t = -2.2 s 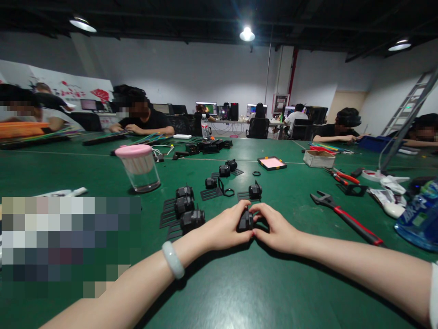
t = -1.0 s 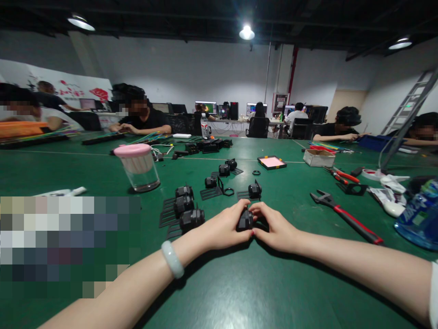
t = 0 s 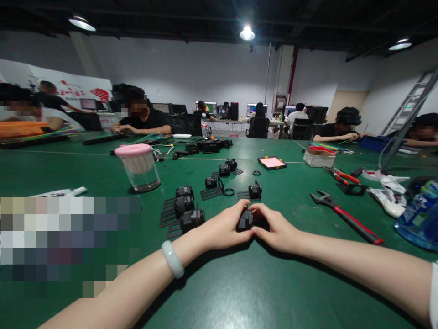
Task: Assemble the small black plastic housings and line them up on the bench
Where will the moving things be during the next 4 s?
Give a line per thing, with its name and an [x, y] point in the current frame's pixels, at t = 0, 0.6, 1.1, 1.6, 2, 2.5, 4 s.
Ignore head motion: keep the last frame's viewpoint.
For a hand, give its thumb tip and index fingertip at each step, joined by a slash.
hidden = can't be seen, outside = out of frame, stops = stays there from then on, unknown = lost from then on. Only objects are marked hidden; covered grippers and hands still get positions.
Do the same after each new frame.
red-handled adjustable wrench: [345, 216] [345, 216] [345, 216] [345, 216] [345, 216] hidden [291, 207]
right hand: [256, 231]/[249, 212] [256, 231]/[248, 212] [255, 229]/[248, 212] [258, 226]/[250, 211] [300, 205]/[302, 205] [309, 201]/[310, 193] [287, 202]/[283, 198]

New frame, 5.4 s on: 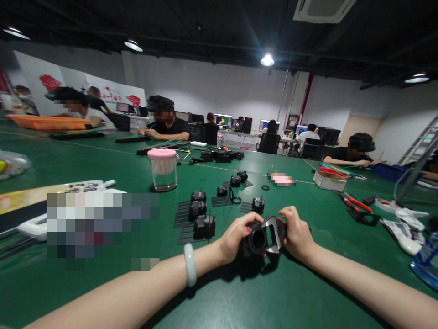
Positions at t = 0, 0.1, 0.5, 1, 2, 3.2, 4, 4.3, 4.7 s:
black plastic housing with prongs: [255, 240] [253, 240] [252, 240] [250, 232] [250, 234] [255, 251] [254, 249] [250, 247] [250, 247]
red-handled adjustable wrench: [291, 233] [291, 233] [287, 233] [284, 233] [283, 234] [283, 241] stops
left hand: [253, 230]/[264, 228] [252, 228]/[263, 227] [251, 227]/[262, 225] [246, 221]/[257, 221] [246, 223]/[258, 222] [256, 253]/[266, 242] [255, 250]/[265, 239] [254, 237]/[263, 235] [254, 233]/[262, 240]
right hand: [283, 224]/[279, 215] [283, 224]/[279, 216] [279, 229]/[275, 220] [269, 255]/[271, 211] [271, 255]/[271, 215] [272, 268]/[277, 229] [271, 267]/[277, 229] [271, 267]/[275, 223] [272, 266]/[274, 223]

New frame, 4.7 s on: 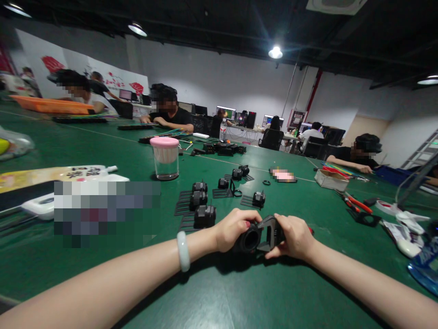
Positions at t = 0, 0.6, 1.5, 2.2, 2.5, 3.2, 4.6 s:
black plastic housing with prongs: [249, 239] [250, 242] [250, 241] [253, 242] [256, 244] [257, 248] [252, 225]
red-handled adjustable wrench: [282, 232] [282, 234] [282, 234] [283, 234] [285, 234] [285, 237] [297, 229]
left hand: [254, 224]/[261, 232] [254, 227]/[262, 236] [253, 228]/[260, 237] [256, 238]/[260, 240] [257, 249]/[268, 230] [255, 257]/[271, 232] [261, 229]/[259, 211]
right hand: [269, 259]/[274, 217] [270, 262]/[274, 218] [270, 262]/[274, 218] [270, 260]/[277, 221] [270, 260]/[280, 226] [271, 252]/[280, 229] [270, 224]/[281, 219]

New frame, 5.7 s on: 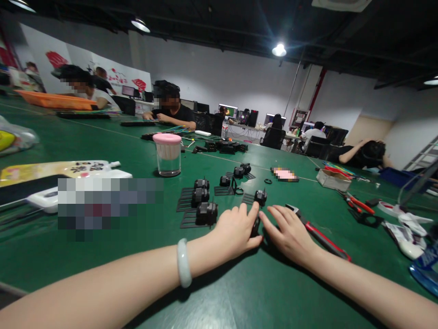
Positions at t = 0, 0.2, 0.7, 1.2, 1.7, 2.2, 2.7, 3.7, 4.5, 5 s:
black plastic housing with prongs: [256, 226] [254, 226] [257, 215] [258, 210] stops
left hand: [262, 238]/[257, 205] [253, 239]/[247, 219] [258, 230]/[255, 216] [256, 224]/[250, 208] [248, 213]/[236, 194] [246, 207]/[232, 188] [249, 206]/[240, 188] [253, 190]/[243, 178] [247, 190]/[234, 182] [245, 187]/[238, 171]
right hand: [273, 229]/[261, 216] [268, 247]/[255, 239] [271, 236]/[258, 221] [271, 231]/[263, 210] [272, 231]/[265, 207] stops

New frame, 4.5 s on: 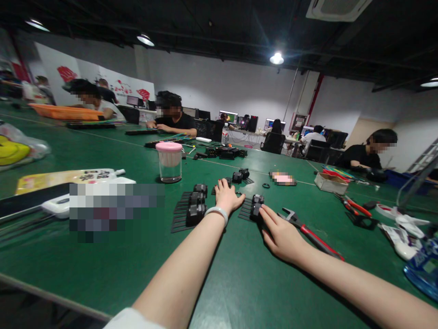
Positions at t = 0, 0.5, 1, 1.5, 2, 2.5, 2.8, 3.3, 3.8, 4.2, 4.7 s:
black plastic housing with prongs: [255, 210] [255, 210] [255, 210] [255, 210] [260, 206] [261, 200] stops
black plastic ring nut: hidden hidden hidden hidden hidden [242, 215] [248, 221] [262, 236] stops
left hand: [245, 195]/[233, 187] [243, 192]/[236, 176] [238, 190]/[229, 175] [238, 190]/[229, 178] [236, 192]/[231, 186] [240, 211]/[235, 202] [254, 225]/[245, 215] [252, 242]/[248, 225] [246, 234]/[247, 219] [252, 243]/[252, 220] [252, 245]/[251, 219]
right hand: [267, 233]/[260, 210] [267, 233]/[260, 209] [267, 233]/[260, 209] [268, 234]/[257, 213] [258, 243]/[250, 224] [258, 236]/[251, 217] [259, 237]/[256, 212] [258, 248]/[255, 235] [260, 244]/[255, 222] stops

